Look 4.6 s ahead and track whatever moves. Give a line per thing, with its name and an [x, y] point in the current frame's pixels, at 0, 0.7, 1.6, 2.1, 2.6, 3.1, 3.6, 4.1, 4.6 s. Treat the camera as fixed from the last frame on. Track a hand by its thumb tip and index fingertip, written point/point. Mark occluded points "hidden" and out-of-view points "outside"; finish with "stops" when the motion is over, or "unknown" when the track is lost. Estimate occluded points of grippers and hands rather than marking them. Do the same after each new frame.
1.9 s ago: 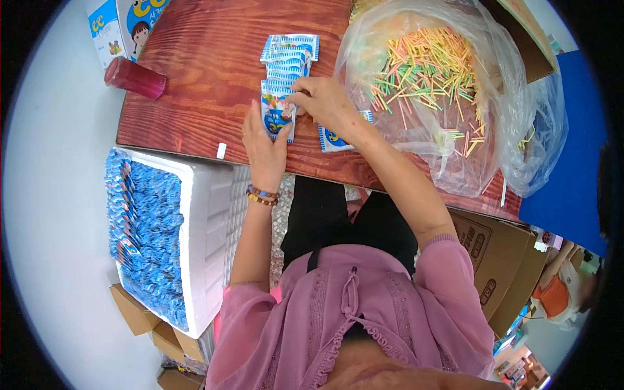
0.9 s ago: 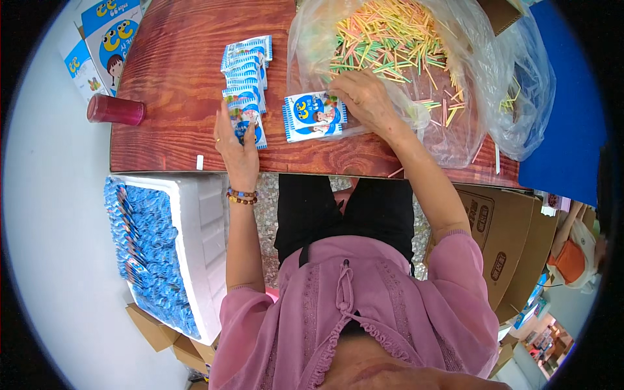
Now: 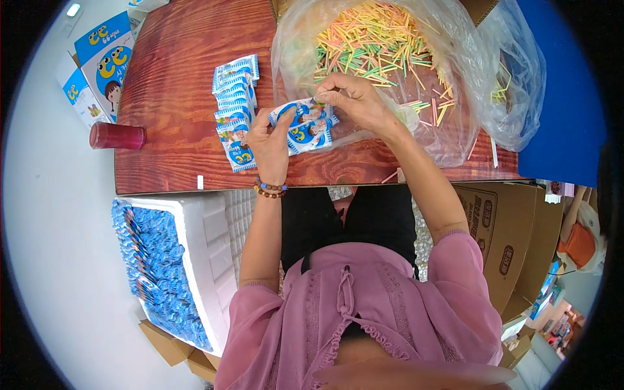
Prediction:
blue and white candy packet: [298, 117] [325, 132] [331, 134] [311, 134] [308, 136] [311, 138] [313, 142] [320, 140] [325, 131]
bundle of yellow and orange candy sticks: hidden hidden hidden hidden hidden hidden [377, 13] [407, 55] [408, 61]
left hand: [292, 113]/[289, 112] [305, 127]/[309, 119] [308, 130]/[312, 126] [292, 133]/[300, 128] [290, 132]/[301, 127] [291, 133]/[300, 127] [294, 136]/[299, 130] [303, 134]/[309, 126] unknown
right hand: [321, 98]/[319, 95] [364, 117]/[361, 123] [388, 176]/[393, 172] [387, 44]/[387, 40] [360, 19]/[367, 17] [377, 16]/[376, 16] [380, 29]/[384, 28] [395, 62]/[393, 55] [396, 64]/[394, 60]

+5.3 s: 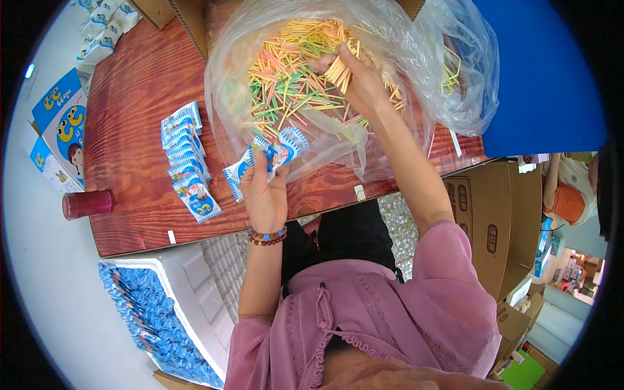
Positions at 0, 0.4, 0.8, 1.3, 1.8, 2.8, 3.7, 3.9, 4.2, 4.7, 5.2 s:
blue and white candy packet: [279, 152] [286, 136] [278, 135] [276, 120] [276, 108] [281, 117] [278, 114] [274, 113] [278, 109] [245, 159] [196, 205]
bundle of yellow and orange candy sticks: [342, 68] [325, 89] [315, 102] [296, 101] [299, 89] [303, 93] [294, 89] hidden hidden hidden hidden
left hand: [257, 157]/[265, 151] [266, 139]/[274, 135] [263, 138]/[269, 133] [259, 122]/[266, 114] [261, 114]/[272, 103] [268, 120]/[275, 113] [266, 119]/[274, 106] [262, 120]/[272, 106] [265, 122]/[274, 107] [256, 151]/[254, 144] [205, 202]/[184, 192]
right hand: [342, 49]/[327, 53] [347, 62]/[330, 64] [333, 80]/[316, 80] [304, 88]/[280, 81] [324, 53]/[291, 41] [329, 55]/[292, 39] [289, 71]/[266, 71] [321, 59]/[303, 53] [297, 105]/[292, 99] [267, 137]/[265, 136] [203, 181]/[211, 178]

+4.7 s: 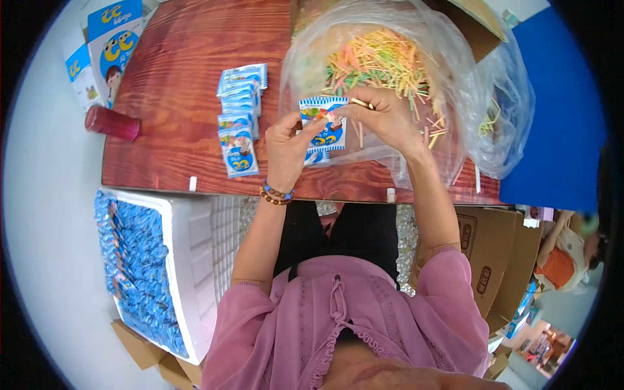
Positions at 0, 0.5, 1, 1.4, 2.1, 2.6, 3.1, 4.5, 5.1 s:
blue and white candy packet: [323, 124] [243, 156] stops
blue and white candy packet: [317, 155] [317, 155] [317, 155] [318, 131] [339, 129] [350, 130] [341, 132] [340, 135] [341, 141]
left hand: [323, 125]/[322, 118] [244, 158]/[226, 142] [275, 157]/[264, 142] [299, 138]/[286, 123] [310, 127]/[314, 125] [311, 127]/[320, 129] [306, 132]/[315, 134] [307, 136]/[312, 134] [306, 140]/[313, 137]
right hand: [341, 115]/[338, 114] [254, 137]/[260, 137] [370, 101]/[377, 95] [323, 121]/[327, 115] [341, 130]/[337, 127] [347, 152]/[340, 134] [389, 41]/[390, 39] [386, 40]/[386, 35] [400, 64]/[394, 63]

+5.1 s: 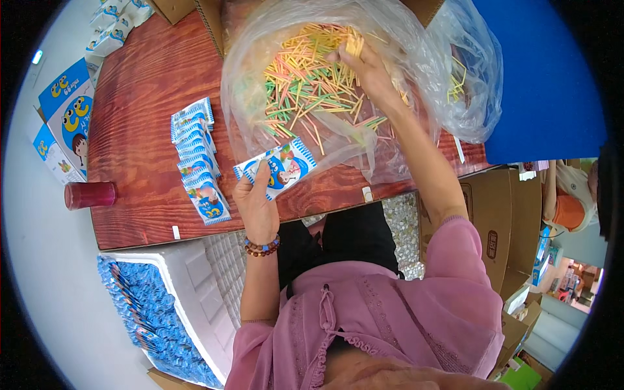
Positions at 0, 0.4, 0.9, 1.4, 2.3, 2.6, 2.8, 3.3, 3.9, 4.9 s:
blue and white candy packet: [286, 167] [295, 165] [304, 141] [299, 140] [297, 141] [293, 138] [292, 130] [282, 127] [275, 135] [210, 207]
blue and white candy packet: [245, 171] [245, 171] [245, 171] [245, 171] [245, 171] [245, 171] [245, 171] [245, 171] [245, 171] [265, 172]
bundle of yellow candy sticks: [354, 45] [359, 89] [363, 87] [341, 111] [335, 113] [327, 113] [308, 109] hidden hidden hidden
left hand: [262, 166]/[267, 161] [271, 162]/[275, 156] [277, 141]/[287, 138] [275, 140]/[284, 138] [273, 140]/[282, 138] [271, 137]/[279, 132] [270, 134]/[275, 126] [262, 135]/[271, 116] [257, 140]/[258, 122] [225, 216]/[203, 212]
right hand: [340, 54]/[334, 54] [351, 96]/[345, 92] [363, 78]/[343, 70] [347, 102]/[331, 89] [337, 107]/[320, 99] [324, 113]/[306, 96] [323, 105]/[296, 81] [315, 90]/[285, 70] [276, 133]/[273, 126] [281, 154]/[283, 140]

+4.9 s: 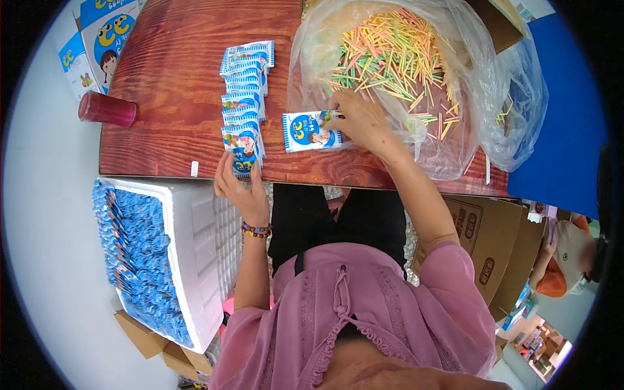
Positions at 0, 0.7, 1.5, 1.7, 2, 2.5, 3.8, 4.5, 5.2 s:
blue and white candy packet: [312, 131] [310, 124] [326, 109] [335, 118] [336, 113] [340, 131] [333, 129] [343, 133] [350, 114]
bundle of yellow candy sticks: hidden hidden hidden hidden hidden hidden [420, 32] [406, 75] [427, 79]
left hand: [255, 165]/[233, 154] [299, 121]/[291, 110] [312, 107]/[316, 105] [312, 106]/[320, 108] [310, 103]/[321, 107] [315, 119]/[325, 116] [308, 120]/[316, 115] [320, 121]/[327, 116] [326, 107]/[335, 104]
right hand: [332, 119]/[337, 106] [334, 106]/[331, 101] [351, 107]/[350, 110] [356, 109]/[355, 113] [373, 121]/[366, 115] [410, 46]/[407, 38] [413, 37]/[410, 29] [396, 76]/[395, 71] [432, 70]/[428, 65]

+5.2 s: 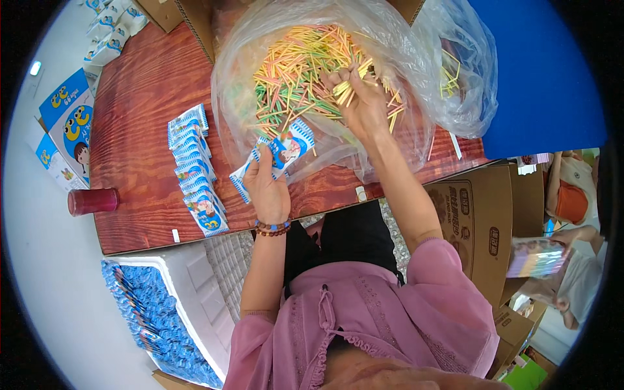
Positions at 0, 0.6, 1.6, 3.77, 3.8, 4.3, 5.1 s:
blue and white candy packet: [290, 147] [289, 145] [272, 144] [210, 202] [210, 202] [207, 218] [176, 246]
bunch of blue and white candy packets: [189, 152] [189, 152] [189, 152] [193, 157] [194, 157] [198, 197] [167, 234]
bundle of yellow candy sticks: [351, 84] [322, 114] [276, 130] hidden hidden hidden hidden
left hand: [261, 151]/[269, 145] [268, 145]/[279, 139] [252, 147]/[265, 135] [228, 191]/[178, 199] [228, 190]/[178, 198] [231, 200]/[177, 219] [187, 231]/[153, 245]
right hand: [353, 72]/[347, 68] [333, 105]/[317, 100] [302, 105]/[282, 90] [185, 128]/[191, 113] [186, 124]/[192, 110] [192, 177]/[192, 174] [178, 245]/[156, 227]

